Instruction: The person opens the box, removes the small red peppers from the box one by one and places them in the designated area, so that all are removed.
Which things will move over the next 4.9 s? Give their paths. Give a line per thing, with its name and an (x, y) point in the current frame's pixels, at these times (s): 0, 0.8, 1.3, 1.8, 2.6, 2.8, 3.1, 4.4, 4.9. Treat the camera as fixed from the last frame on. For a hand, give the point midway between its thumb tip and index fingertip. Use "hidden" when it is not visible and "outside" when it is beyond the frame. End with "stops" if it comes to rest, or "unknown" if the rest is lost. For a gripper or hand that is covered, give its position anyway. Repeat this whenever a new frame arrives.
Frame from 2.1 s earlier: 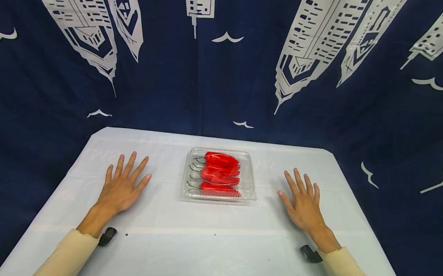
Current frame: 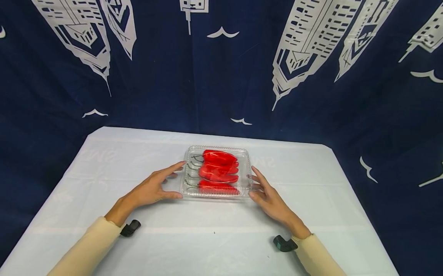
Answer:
left hand: (189, 180) (188, 181) (187, 180) (188, 180) (188, 185) (190, 185) stops

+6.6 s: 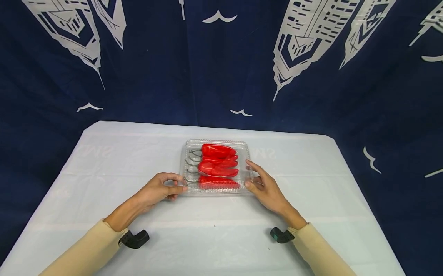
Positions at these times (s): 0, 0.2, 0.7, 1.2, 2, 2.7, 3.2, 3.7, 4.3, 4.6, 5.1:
right hand: (250, 173) (251, 173) (250, 173) (248, 177) (247, 177) (251, 183) (250, 183) (245, 182) (245, 180) stops

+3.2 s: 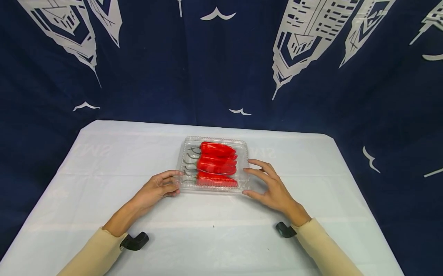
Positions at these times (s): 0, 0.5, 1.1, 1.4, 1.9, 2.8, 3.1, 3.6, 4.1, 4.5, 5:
right hand: (249, 183) (243, 182) (244, 179) (244, 179) (245, 178) (243, 176) (243, 175) (244, 174) (245, 172) (248, 170) (252, 160)

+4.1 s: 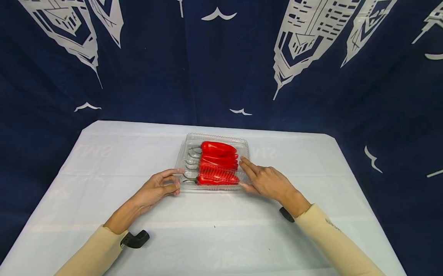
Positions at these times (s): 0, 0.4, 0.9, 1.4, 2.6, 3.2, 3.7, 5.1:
clear plastic clamshell box: (215, 163) (217, 163) (215, 163) (216, 147) stops
right hand: (246, 172) (249, 170) (253, 160) (267, 152) (269, 158) (272, 159) (264, 158) (229, 165)

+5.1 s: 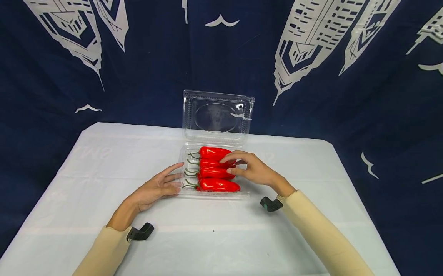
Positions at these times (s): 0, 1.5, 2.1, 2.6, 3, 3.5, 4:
right hand: (229, 168) (217, 173) stops

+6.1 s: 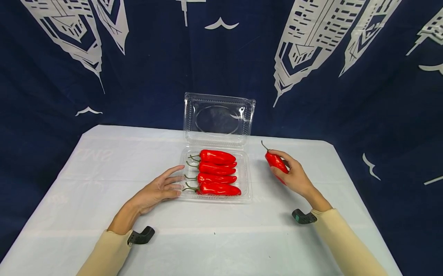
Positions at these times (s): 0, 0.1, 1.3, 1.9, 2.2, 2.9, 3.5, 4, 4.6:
small red pepper: (278, 165) (280, 166) (320, 181) stops
right hand: (274, 160) (277, 160) (319, 170) (320, 170) (317, 172) (317, 172) (317, 173) (320, 167) (310, 161)

